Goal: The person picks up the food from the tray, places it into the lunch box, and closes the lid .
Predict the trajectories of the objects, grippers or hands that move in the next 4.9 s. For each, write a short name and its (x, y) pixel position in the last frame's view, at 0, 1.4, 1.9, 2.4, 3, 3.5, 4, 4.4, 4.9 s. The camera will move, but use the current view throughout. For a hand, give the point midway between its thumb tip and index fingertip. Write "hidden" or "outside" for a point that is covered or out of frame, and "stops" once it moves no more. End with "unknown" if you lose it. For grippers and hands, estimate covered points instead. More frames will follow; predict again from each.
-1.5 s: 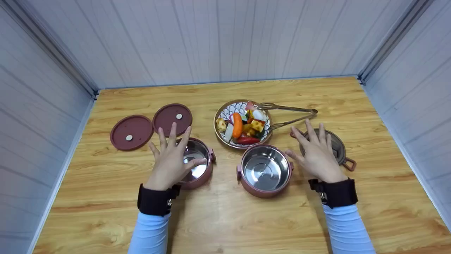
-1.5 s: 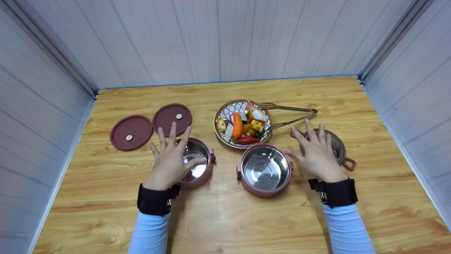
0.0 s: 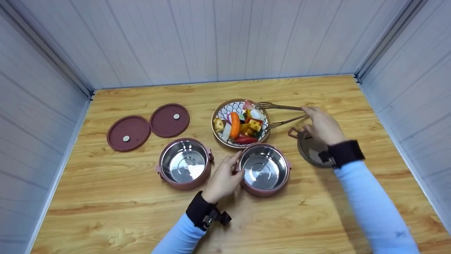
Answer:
metal tongs: (286, 114) (287, 101) (284, 126) (281, 131) (282, 131) (281, 131) (281, 134) (280, 135) (285, 143)
yellow food chunk with brown spots: (254, 125) (254, 125) (254, 125) (254, 125) (254, 125) (254, 125) (255, 127) (255, 128) (255, 140)
right hand: (300, 116) (294, 110) (295, 134) (290, 136) (293, 136) (293, 136) (291, 138) (290, 137) (295, 144)

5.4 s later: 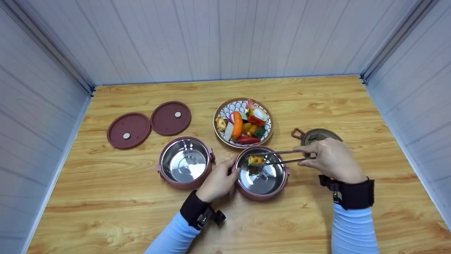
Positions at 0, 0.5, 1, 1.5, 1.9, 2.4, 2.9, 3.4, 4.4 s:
metal tongs: (283, 157) (285, 145) (289, 123) (267, 132) (262, 135) (253, 124) (250, 125) (253, 123) (268, 114)
orange sausage: (237, 125) (237, 125) (237, 125) (237, 125) (237, 125) (237, 125) (235, 123) (236, 122) (241, 112)
right hand: (294, 155) (297, 147) (299, 132) (277, 138) (270, 139) (263, 130) (260, 133) (269, 129) (283, 120)

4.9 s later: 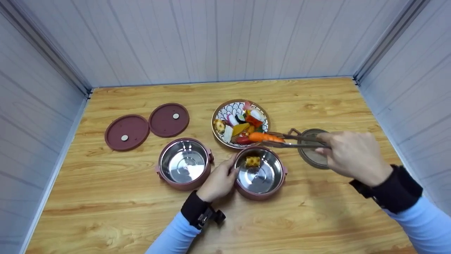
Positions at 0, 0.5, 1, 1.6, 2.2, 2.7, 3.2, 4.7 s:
metal tongs: hidden (289, 166) (286, 170) (286, 169) (291, 150) (308, 137) (306, 129) (280, 118)

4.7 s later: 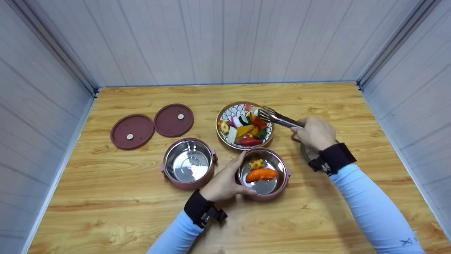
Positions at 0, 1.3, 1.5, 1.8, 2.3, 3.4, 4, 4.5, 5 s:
metal tongs: (284, 121) (306, 155) (306, 162) (305, 166) (298, 173) (300, 146) (287, 145) (280, 144) (282, 144)
shrimp sushi with white rice: (257, 113) (265, 145) (265, 158) (264, 170) (262, 183) (266, 184) stops
right hand: (291, 125) (318, 159) (319, 164) (318, 164) (310, 169) (312, 150) (299, 147) (293, 146) (294, 145)

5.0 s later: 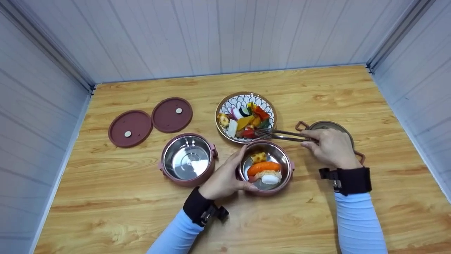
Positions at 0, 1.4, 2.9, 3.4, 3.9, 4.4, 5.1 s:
metal tongs: (285, 135) (289, 132) (300, 171) (298, 167) (298, 165) (301, 166) (302, 147)
red tuna sushi: (249, 133) (252, 129) (270, 153) (272, 155) stops
right hand: (298, 137) (301, 135) (315, 178) (313, 173) (313, 168) (318, 173) (320, 155)

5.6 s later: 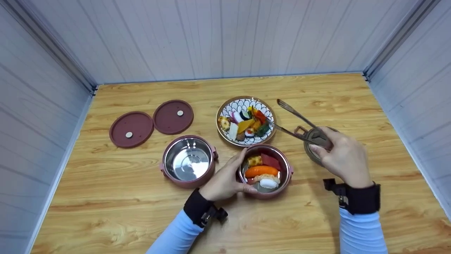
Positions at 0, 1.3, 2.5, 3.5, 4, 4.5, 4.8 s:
metal tongs: (300, 128) (281, 134) (269, 124) (279, 113) (281, 113) (285, 114) (305, 135)
yellow wedge slice: (245, 125) (245, 125) (245, 125) (253, 116) (250, 116) (247, 112) (258, 133)
right hand: (312, 137) (292, 139) (279, 125) (293, 113) (293, 115) (296, 117) (318, 140)

